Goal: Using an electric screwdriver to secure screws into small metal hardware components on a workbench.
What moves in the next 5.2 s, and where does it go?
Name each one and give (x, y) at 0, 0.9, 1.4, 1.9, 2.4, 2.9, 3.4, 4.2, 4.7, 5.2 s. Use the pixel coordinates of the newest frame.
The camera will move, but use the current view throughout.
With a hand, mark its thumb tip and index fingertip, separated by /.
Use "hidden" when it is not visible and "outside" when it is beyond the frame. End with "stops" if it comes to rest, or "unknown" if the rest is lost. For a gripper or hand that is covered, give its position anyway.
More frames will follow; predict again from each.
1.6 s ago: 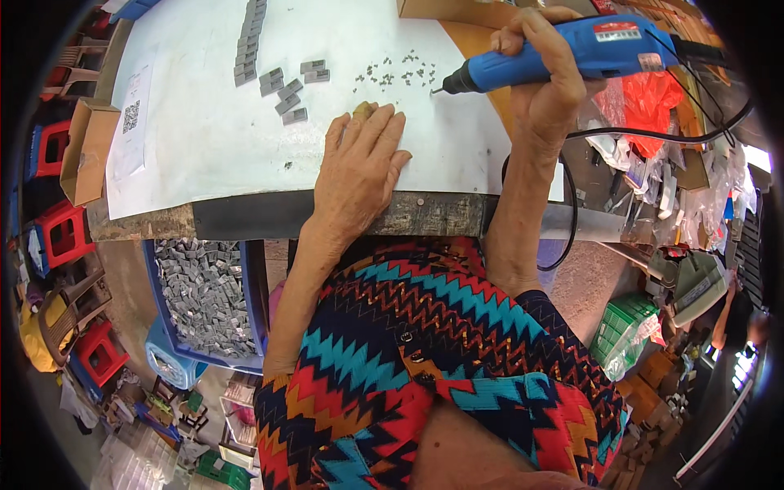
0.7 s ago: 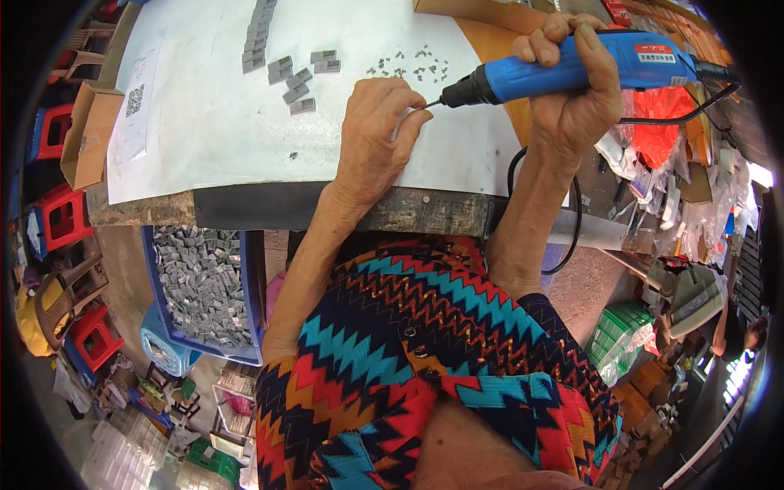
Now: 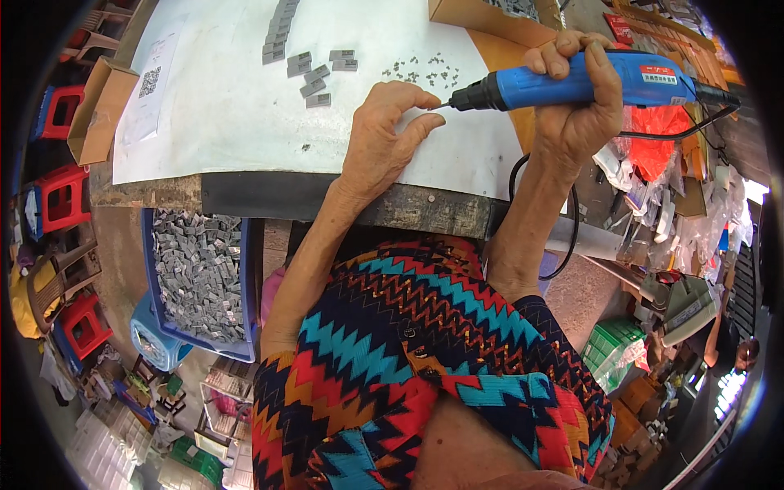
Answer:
blue electric screwdriver: (586, 81) (573, 79) (545, 70) (470, 35) (447, 35) (435, 34) (413, 46) (412, 47) (443, 79) (521, 72)
small gray metal plate: (318, 100) (321, 99) (367, 116) (369, 118) (373, 118) (373, 118) (372, 118) (373, 117) (370, 120) (368, 123)
left hand: (434, 120)/(433, 107) (326, 104)/(325, 92) (367, 119)/(366, 108) (364, 120)/(360, 109) (365, 121)/(360, 112) (367, 119)/(362, 110) (367, 119)/(361, 111) stops
right hand: (598, 58)/(597, 42) (585, 53)/(590, 38) (539, 37)/(544, 21) (430, 13)/outside (395, 19)/outside (387, 18)/(395, 2) (350, 38)/(372, 6) (349, 65)/(350, 35) (361, 98)/(369, 53) (494, 64)/(487, 19)

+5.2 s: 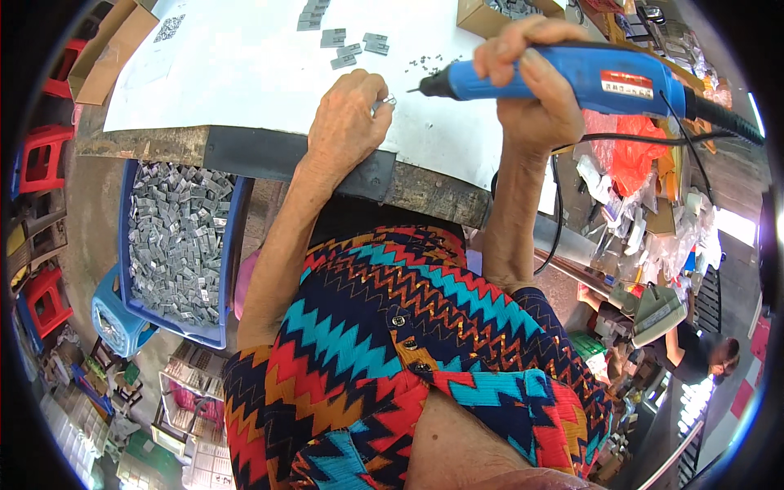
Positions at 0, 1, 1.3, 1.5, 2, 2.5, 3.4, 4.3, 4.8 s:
blue electric screwdriver: (557, 76) (572, 97) (566, 99) (564, 97) (564, 95) (564, 94) (569, 105) (482, 22) (463, 18)
small gray metal plate: (386, 104) (270, 92) stops
small gray metal plate: (343, 61) (343, 61) (343, 61) (343, 61) (343, 61) (343, 61) hidden (373, 92) (372, 93)
left hand: (384, 104)/(376, 97) (374, 102)/(382, 80) (416, 118)/(419, 99) (413, 116)/(411, 104) (408, 113)/(405, 105) (410, 110)/(408, 103) (336, 73)/(329, 65) (366, 93)/(363, 84) (366, 93)/(363, 86)
right hand: (536, 65)/(541, 31) (569, 80)/(577, 63) (563, 77)/(570, 62) (560, 74)/(567, 59) unknown

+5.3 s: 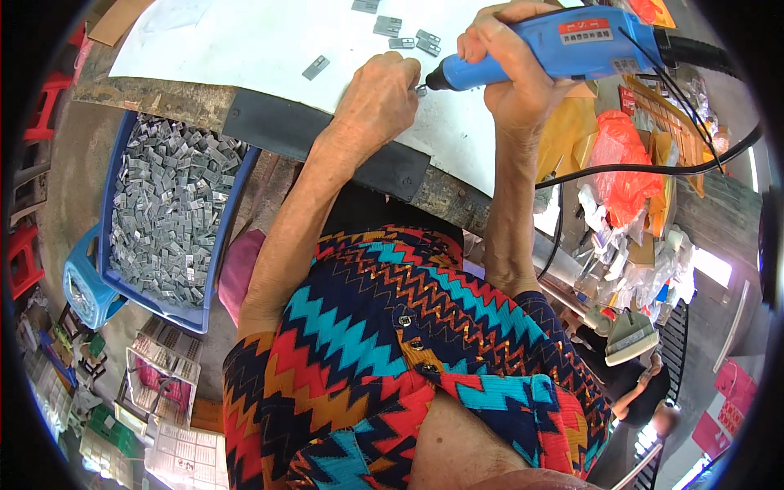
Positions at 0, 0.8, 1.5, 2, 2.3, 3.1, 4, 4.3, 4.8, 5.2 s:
blue electric screwdriver: (546, 51) (546, 89) (610, 141) (610, 125) (603, 122) (616, 152) (622, 173) (628, 174) (625, 170) (623, 170)
small gray metal plate: (419, 91) (423, 93) (337, 64) (254, 50) stops
left hand: (406, 91)/(407, 82) (419, 94)/(417, 86) (333, 68)/(330, 62) (330, 64)/(346, 53) (417, 105)/(426, 102) (461, 100)/(463, 102) (467, 90)/(475, 96) (467, 100)/(472, 98) (465, 105)/(472, 101) (466, 99)/(474, 106)
right hand: (494, 18)/(513, 5) (471, 72)/(509, 39) (616, 127)/(626, 109) (598, 101)/(610, 93) (584, 91)/(595, 85) (610, 128)/(630, 114) (618, 159)/(649, 140) (630, 164)/(659, 148) (626, 160)/(651, 136) (625, 158)/(648, 130)

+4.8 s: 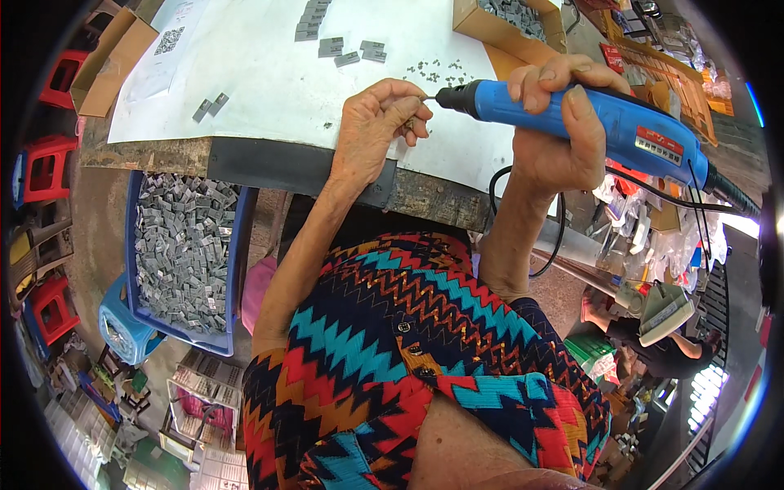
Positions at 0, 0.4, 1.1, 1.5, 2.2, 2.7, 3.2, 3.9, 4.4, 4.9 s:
blue electric screwdriver: (578, 119) (575, 119) (576, 115) (576, 116) (586, 122) (589, 127) (586, 127) (546, 69) (494, 35) (473, 31)
small gray metal plate: (374, 56) (374, 56) (374, 56) (374, 56) (374, 56) (374, 56) (387, 66) (391, 97) stops
left hand: (416, 102)/(425, 97) (414, 97)/(426, 101) (413, 99)/(426, 106) (416, 101)/(428, 111) (407, 95)/(423, 99) (373, 63)/(378, 50) (381, 67)/(384, 58) (386, 99)/(382, 91) stops
right hand: (578, 107)/(595, 68) (576, 105)/(589, 62) (577, 100)/(591, 62) (570, 94)/(588, 60) (585, 102)/(610, 73) (584, 106)/(605, 80) (584, 108)/(600, 80) (523, 47)/(521, 22) (433, 6)/outside (427, 8)/outside

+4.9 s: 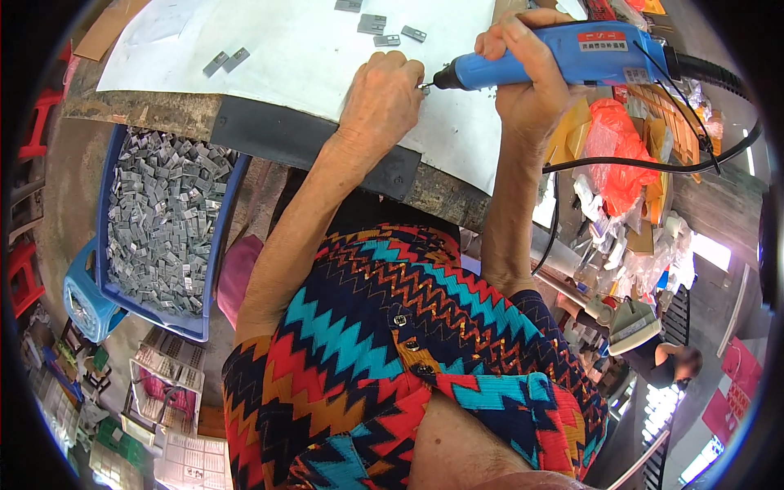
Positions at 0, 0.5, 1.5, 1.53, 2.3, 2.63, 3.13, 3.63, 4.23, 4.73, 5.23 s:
blue electric screwdriver: (554, 58) (551, 57) (553, 57) (537, 51) (578, 128) (594, 153) (589, 164) (590, 164) (601, 183) (602, 127) (568, 79)
small gray metal plate: (387, 40) (387, 40) (387, 40) (387, 40) (387, 40) (387, 40) (387, 40) (387, 40) (390, 41) (390, 71) (392, 71)
left hand: (415, 91)/(413, 82) (418, 90)/(416, 81) (447, 89)/(445, 80) (443, 88)/(440, 78) (413, 91)/(413, 84) (370, 90)/(366, 84) (241, 57)/(235, 50) (146, 145)/(140, 136) (384, 45)/(389, 31) (386, 72)/(388, 65) (390, 75)/(389, 62)
right hand: (522, 23)/(541, 11) (513, 26)/(532, 12) (527, 30)/(528, 22) (519, 27)/(519, 19) (603, 125)/(610, 86) (597, 148)/(614, 115) (587, 158)/(600, 129) (584, 160)/(593, 127) (597, 176)/(609, 150) (585, 99)/(602, 88) (544, 49)/(559, 41)

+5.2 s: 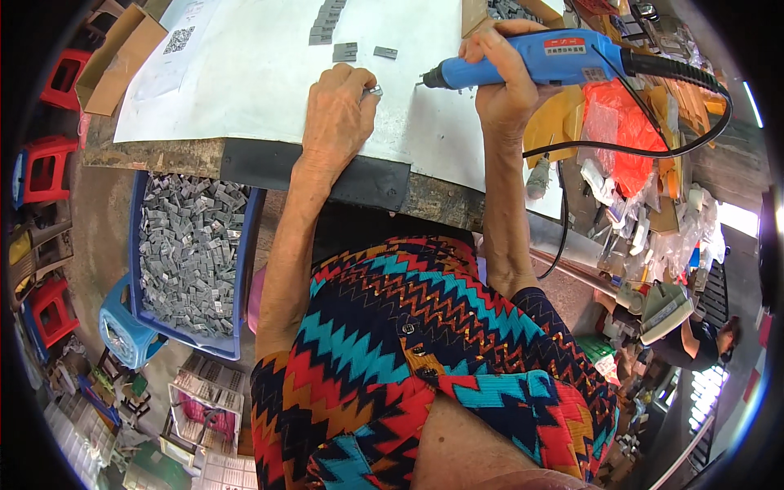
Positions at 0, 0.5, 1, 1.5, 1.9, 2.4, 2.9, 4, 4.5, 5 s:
blue electric screwdriver: (527, 61) (551, 85) (552, 88) (548, 90) (548, 91) (547, 93) (548, 95) (532, 68) (480, 37) (464, 34)
left hand: (372, 96)/(368, 84) (407, 113)/(406, 88) (408, 110)/(402, 96) (406, 111)/(398, 100) (408, 110)/(401, 102) (408, 114)/(402, 104) (408, 114)/(403, 105) (370, 100)/(367, 91) (376, 105)/(370, 98) (376, 104)/(371, 98)
right hand: (494, 38)/(508, 26) (550, 58)/(552, 42) (559, 64)/(562, 47) (550, 65)/(552, 48) (549, 67)/(551, 48) (549, 67)/(550, 50) (548, 69)/(548, 52) (513, 41)/(517, 24) (438, 12)/outside (417, 14)/outside

